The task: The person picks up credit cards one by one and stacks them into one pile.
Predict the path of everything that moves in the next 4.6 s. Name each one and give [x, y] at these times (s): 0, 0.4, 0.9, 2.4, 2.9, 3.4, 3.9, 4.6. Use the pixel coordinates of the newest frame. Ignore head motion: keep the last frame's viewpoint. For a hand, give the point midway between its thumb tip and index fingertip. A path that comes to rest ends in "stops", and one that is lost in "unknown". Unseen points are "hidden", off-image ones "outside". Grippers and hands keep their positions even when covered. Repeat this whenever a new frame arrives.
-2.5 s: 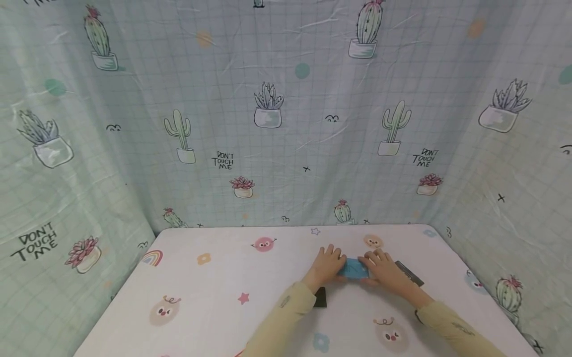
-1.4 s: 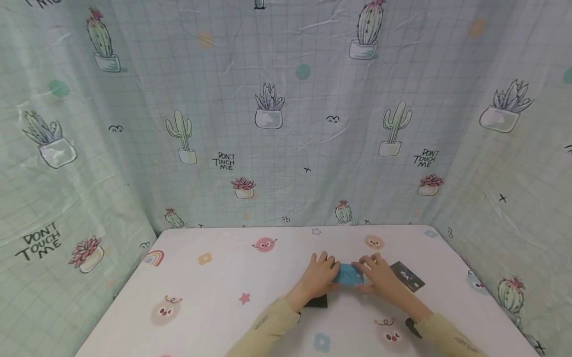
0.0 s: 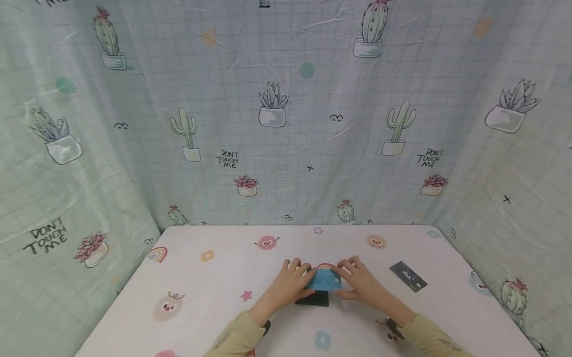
blue credit card: [325, 280] [317, 282] [314, 286] [312, 294] stops
left hand: [315, 281] [307, 284] [302, 287] [300, 295] stops
right hand: [331, 282] [327, 284] [325, 288] [321, 295] stops

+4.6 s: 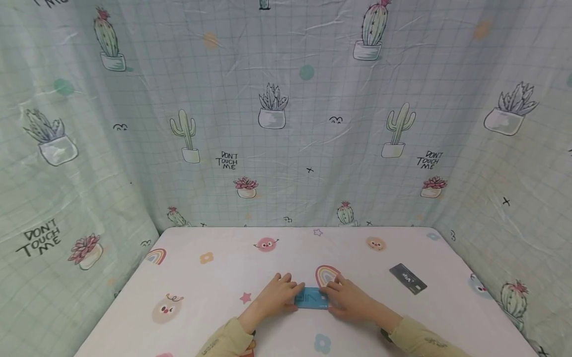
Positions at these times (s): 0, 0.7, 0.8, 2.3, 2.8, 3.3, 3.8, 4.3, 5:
dark gray VIP card: [408, 279] [408, 279] [408, 279] [408, 279] [408, 279] [408, 279] [406, 277] [403, 280] [398, 287]
left hand: [300, 299] [299, 299] [299, 299] [347, 294] [374, 291] [391, 286] [386, 286] [388, 286] [385, 290]
right hand: [322, 301] [329, 304] [331, 303] [382, 303] [403, 297] [416, 288] [413, 286] [408, 288] [407, 293]

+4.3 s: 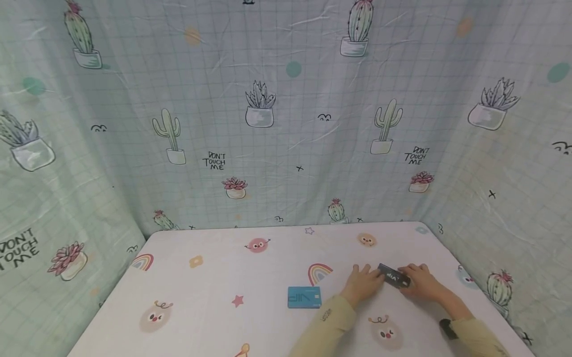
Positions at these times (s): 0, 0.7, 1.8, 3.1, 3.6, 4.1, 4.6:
dark gray VIP card: [394, 276] [390, 283] [389, 286] [389, 283] [383, 284] [376, 287] [366, 288]
left hand: [380, 282] [377, 286] [380, 285] [377, 283] [372, 285] [365, 287] [354, 288]
right hand: [399, 283] [398, 288] [399, 291] [396, 289] [391, 290] [384, 292] [374, 293]

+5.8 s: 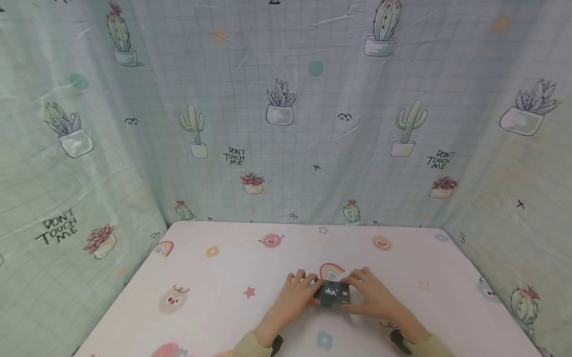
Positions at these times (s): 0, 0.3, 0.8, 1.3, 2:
dark gray VIP card: [333, 292] [323, 291] [316, 292] stops
left hand: [321, 293] [312, 292] [305, 294] stops
right hand: [342, 296] [333, 295] [329, 294] stops

